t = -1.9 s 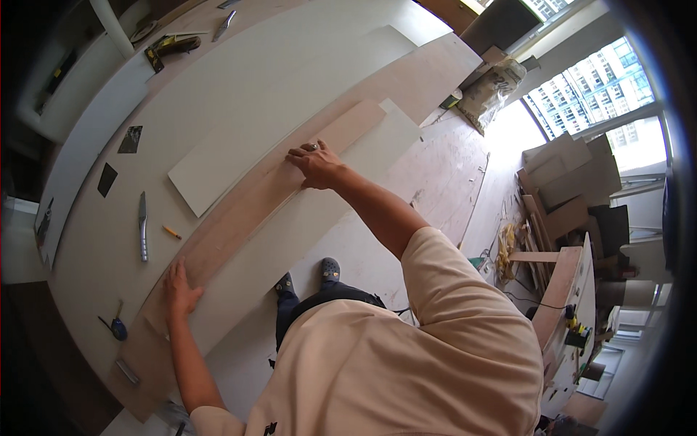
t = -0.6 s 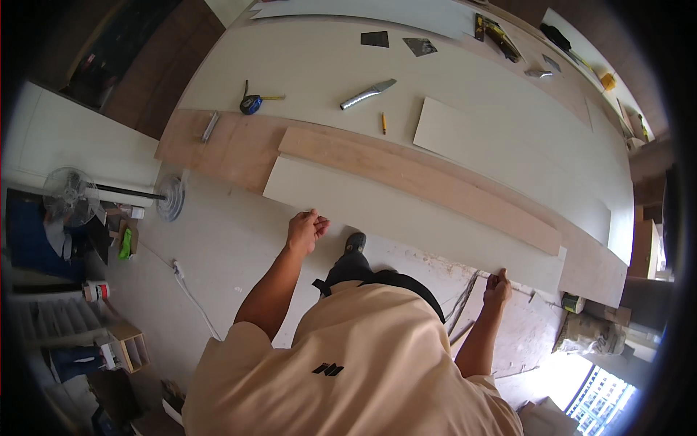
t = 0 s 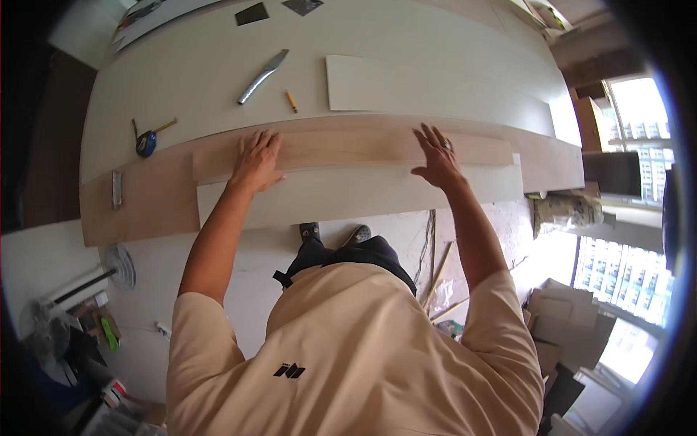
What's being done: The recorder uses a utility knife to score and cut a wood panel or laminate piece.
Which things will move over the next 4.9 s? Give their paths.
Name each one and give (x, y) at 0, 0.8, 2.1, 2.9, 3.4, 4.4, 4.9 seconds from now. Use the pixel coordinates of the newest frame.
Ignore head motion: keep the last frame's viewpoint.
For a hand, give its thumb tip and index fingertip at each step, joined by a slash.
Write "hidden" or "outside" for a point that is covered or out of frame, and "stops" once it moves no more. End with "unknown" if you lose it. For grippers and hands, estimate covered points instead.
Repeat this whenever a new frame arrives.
long plywood straightedge strip: (354, 148) (363, 139) (368, 134) (385, 141) (357, 147) (371, 148) (371, 148)
off-white laminate sheet: (357, 191) (357, 191) (357, 191) (413, 184) (390, 190) (379, 188) (408, 149)
left hand: (280, 173)/(275, 134) (282, 174)/(282, 134) (333, 161)/(333, 129) (400, 156)/(393, 145) (400, 172)/(390, 154) (282, 210)/(281, 211) (275, 176)/(284, 157)
right hand: (418, 168)/(421, 131) (411, 164)/(413, 130) (462, 168)/(483, 162) (475, 192)/(473, 198) (455, 203)/(450, 205) (465, 190)/(463, 189) (486, 169)/(488, 168)

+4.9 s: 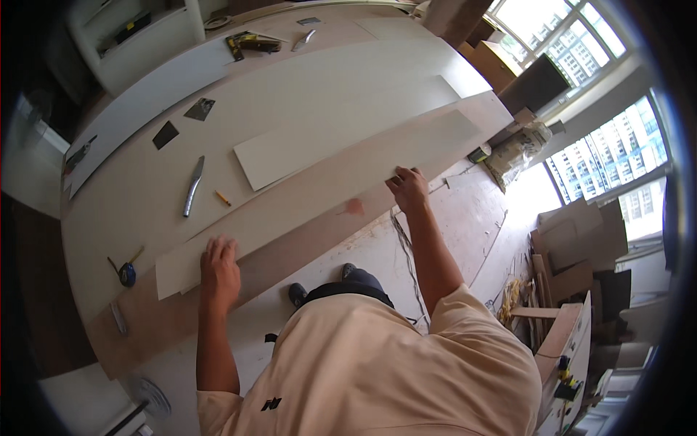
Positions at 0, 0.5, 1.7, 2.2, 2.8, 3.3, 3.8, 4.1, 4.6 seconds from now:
long plywood straightedge strip: (311, 204) (311, 204) (319, 212) (301, 214) (285, 198) (298, 186) stops
off-white laminate sheet: (321, 192) (328, 158) (320, 108) (309, 103) stops
narrow off-white laminate strip: (185, 285) (185, 285) (185, 285) (185, 285) (185, 285) (296, 217) (322, 237) (326, 246) (363, 279)
left hand: (234, 263)/(233, 246) (246, 225)/(226, 209) (277, 143)/(263, 132) (234, 247)/(218, 237) (252, 233)/(238, 216) (186, 277)/(181, 280) (190, 331)/(191, 333) (200, 363)/(200, 363) (244, 374)/(241, 371)
right hand: (399, 168)/(402, 166) (391, 144)/(395, 140) (365, 192)/(355, 162) (364, 193)/(348, 163) (357, 176)/(339, 150) (335, 220)/(333, 191) (346, 243)/(335, 228) (363, 250)/(359, 234) (383, 251)/(378, 250)

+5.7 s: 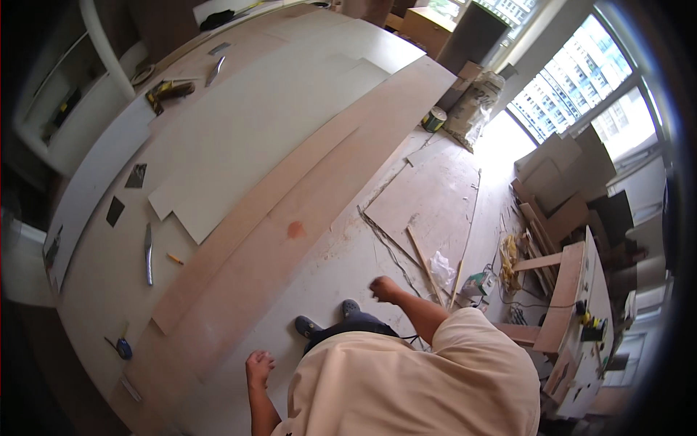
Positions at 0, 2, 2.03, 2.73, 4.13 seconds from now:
wider off-white laminate sheet: (270, 142) (297, 200) (299, 197) (293, 239) (283, 237)
left hand: (262, 356)/(259, 353) (219, 297)/(218, 290) (222, 300)/(221, 292) (214, 347)/(214, 345) (179, 338)/(172, 338)
right hand: (369, 293)/(367, 292) (316, 209)/(316, 206) (322, 210)/(322, 209) (312, 258)/(313, 263) (380, 194)/(373, 204)

